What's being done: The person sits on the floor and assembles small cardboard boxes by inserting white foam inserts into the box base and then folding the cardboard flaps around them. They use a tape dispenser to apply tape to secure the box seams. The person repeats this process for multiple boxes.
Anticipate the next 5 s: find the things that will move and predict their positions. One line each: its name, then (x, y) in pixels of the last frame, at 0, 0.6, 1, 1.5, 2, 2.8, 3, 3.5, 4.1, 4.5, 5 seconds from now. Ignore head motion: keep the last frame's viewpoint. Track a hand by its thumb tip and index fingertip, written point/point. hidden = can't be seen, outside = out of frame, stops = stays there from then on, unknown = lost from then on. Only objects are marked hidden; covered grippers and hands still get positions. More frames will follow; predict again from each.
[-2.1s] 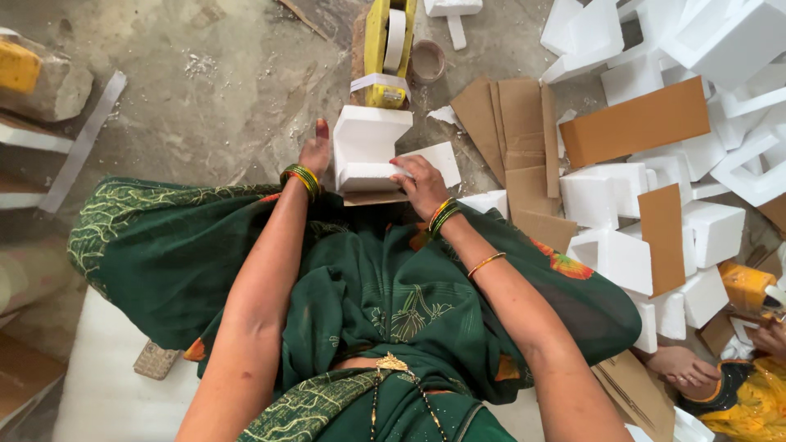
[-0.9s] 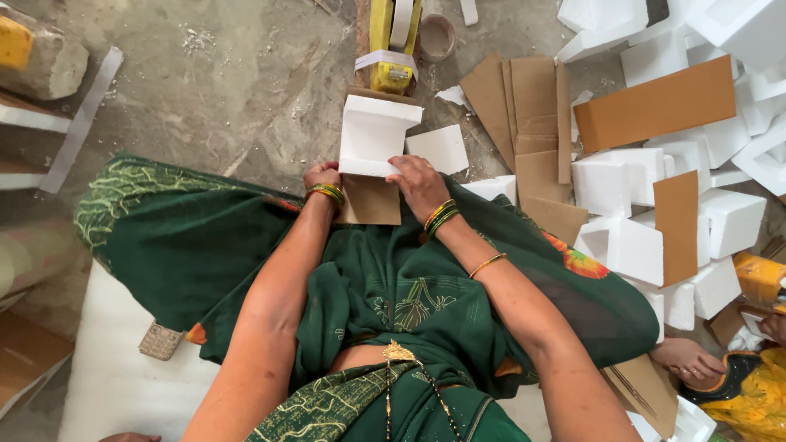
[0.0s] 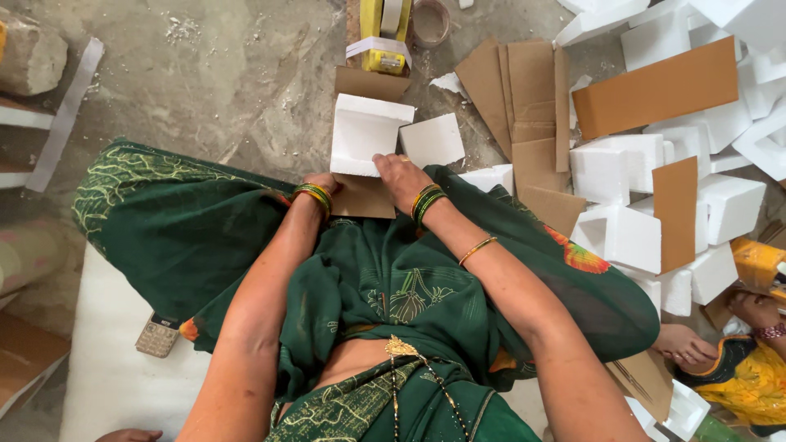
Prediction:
brown cardboard strip with folds: (366, 182) (372, 88) (368, 83) (373, 84) (371, 89) (371, 163) (391, 99) (367, 103) (380, 94) (378, 164) (376, 167)
left hand: (339, 177)/(337, 181) (332, 143)/(345, 143) (343, 115)/(325, 101) (363, 126)/(365, 139) (379, 144)/(362, 152) (369, 107)/(362, 91) (372, 115)/(367, 97) (369, 121)/(337, 79) (367, 112)/(345, 91) (371, 91)/(341, 85) (362, 116)/(350, 91)
right hand: (395, 182)/(378, 157) (391, 186)/(372, 156) (392, 173)/(377, 152) (381, 174)/(377, 144) (383, 173)/(383, 147) (379, 168)/(380, 145) (377, 172)/(380, 148) (388, 129)/(390, 109) (388, 120)/(395, 100) (398, 97)/(393, 90) (407, 104)/(403, 87)

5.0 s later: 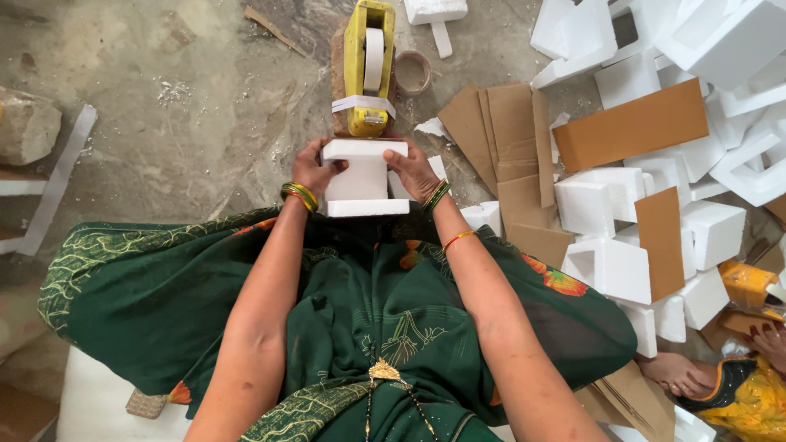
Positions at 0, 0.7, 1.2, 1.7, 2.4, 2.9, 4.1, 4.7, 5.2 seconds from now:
white U-shaped foam insert: (365, 178) (359, 179) (358, 170) (361, 171) (347, 174) (332, 191) (359, 178) stops
brown cardboard strip with folds: (360, 212) (360, 213) (358, 208) (360, 209) (342, 213) hidden hidden (364, 220) (362, 218)
orange-brown cardboard strip: (542, 147) (542, 147) (542, 147) (549, 126) (395, 160) (374, 155) (361, 168) (364, 181) (363, 179)
left hand: (348, 164)/(337, 142) (341, 171)/(329, 147) (348, 152)/(347, 132) (351, 149)/(350, 129) (344, 155)/(345, 135) (344, 153)/(348, 137) (343, 160)/(336, 134) stops
right hand: (388, 153)/(385, 137) (369, 167)/(375, 156) (367, 157)/(379, 138) (556, 146)/(557, 144) (430, 170)/(436, 145) (377, 232)/(363, 186) (335, 195)/(335, 188) (377, 168)/(389, 145) (381, 165)/(400, 152)

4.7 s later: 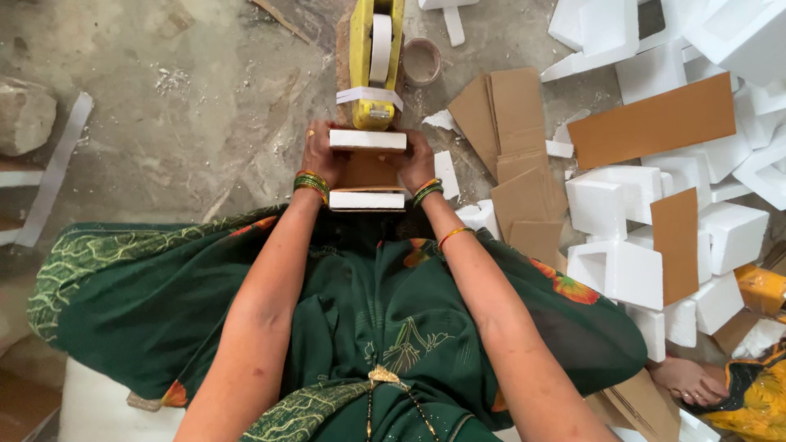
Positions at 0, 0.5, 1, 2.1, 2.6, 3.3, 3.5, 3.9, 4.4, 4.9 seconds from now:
brown cardboard strip with folds: (367, 210) (366, 207) (361, 216) (351, 217) (345, 222) (345, 226) (345, 226) (352, 233) stops
left hand: (345, 150)/(338, 130) (346, 146)/(334, 126) (341, 145)/(343, 129) (346, 131)/(342, 124) (346, 150)/(351, 125) (342, 153)/(351, 131) (340, 153)/(350, 130) (359, 158)/(350, 131) (361, 157)/(346, 128) (346, 159)/(340, 124)
right hand: (381, 156)/(393, 134) (385, 154)/(405, 141) (380, 154)/(396, 128) (372, 138)/(375, 124) (369, 142)/(379, 126) (380, 123)/(380, 122) (374, 180)/(374, 176) (375, 170)/(380, 165) (375, 133)/(376, 135) (374, 165)/(374, 143)

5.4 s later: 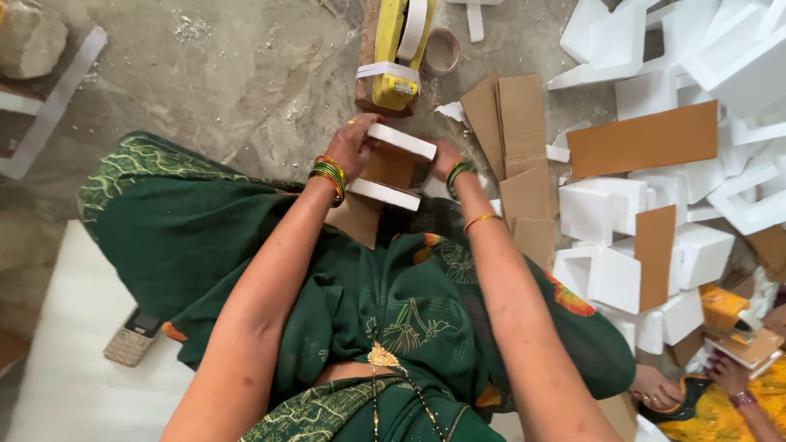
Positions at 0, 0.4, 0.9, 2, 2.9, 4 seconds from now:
brown cardboard strip with folds: (356, 219) (362, 219) (361, 222) (368, 224) (372, 219) (390, 178)
orange-brown cardboard strip: (392, 167) (390, 167) (374, 176) (389, 172) (389, 172) (389, 180)
left hand: (369, 140)/(381, 118) (370, 143)/(381, 122) (367, 143)/(380, 120) (370, 151)/(381, 130) (371, 161)/(345, 146) (404, 188)/(377, 83)
right hand: (424, 160)/(417, 144) (406, 81)/(407, 78) (376, 163)/(377, 158) (398, 126)/(406, 129) (405, 152)/(404, 138) (402, 167)/(405, 149)

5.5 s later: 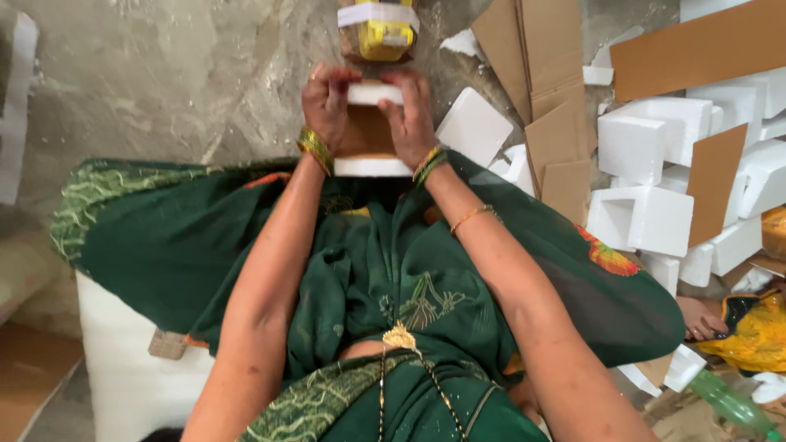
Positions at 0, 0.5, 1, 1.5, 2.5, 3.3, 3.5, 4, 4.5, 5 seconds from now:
orange-brown cardboard strip: (367, 131) (383, 138) (380, 134) (381, 129) (378, 146) (371, 138) (374, 139) (369, 142) (358, 154) (362, 143)
left hand: (348, 68)/(356, 77) (370, 107)/(376, 82) (365, 104)/(373, 84) (394, 127)/(373, 85) (382, 118)/(364, 85) (348, 120)/(352, 82) (345, 120)/(351, 94) (348, 116)/(352, 93) (349, 116)/(355, 90) (354, 118)/(357, 89)
right hand: (381, 100)/(388, 77) (404, 92)/(408, 70) (399, 124)/(400, 120) (394, 144)/(392, 141) (384, 77)/(385, 73) (392, 119)/(391, 101) (409, 116)/(400, 97) (387, 77)/(388, 80) (364, 141)/(364, 138) (371, 138)/(384, 128)

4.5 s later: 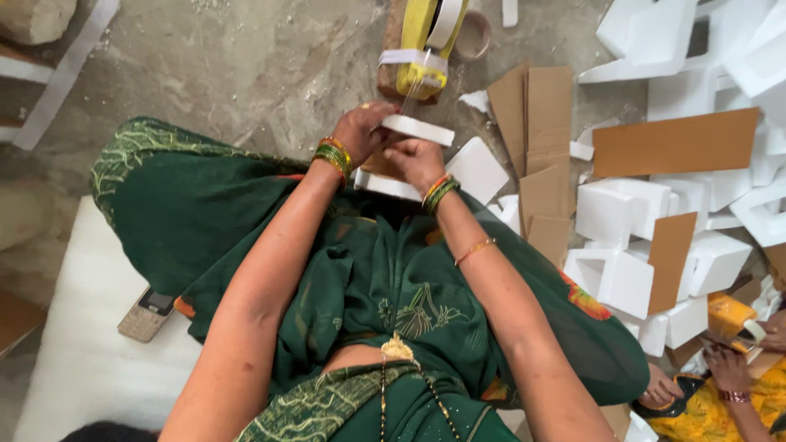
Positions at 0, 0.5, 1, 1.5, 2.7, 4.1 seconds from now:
white U-shaped foam insert: (399, 157) (404, 150) (404, 159) (400, 156) (392, 136) (401, 135)
brown cardboard strip with folds: (395, 157) (404, 150) (404, 159) (400, 156) (365, 114) (373, 116)
orange-brown cardboard strip: (383, 163) (389, 154) (402, 160) (397, 161) (400, 152) (414, 148)
left hand: (383, 127)/(395, 105) (386, 131)/(396, 106) (398, 130)/(389, 96) (396, 136)/(402, 108) (377, 155)/(345, 125) (380, 160)/(349, 126)
right hand: (388, 154)/(388, 152) (396, 152)/(410, 146) (398, 109)/(405, 112) (430, 101)/(429, 105) (408, 134)/(410, 130) (430, 57)/(441, 60)

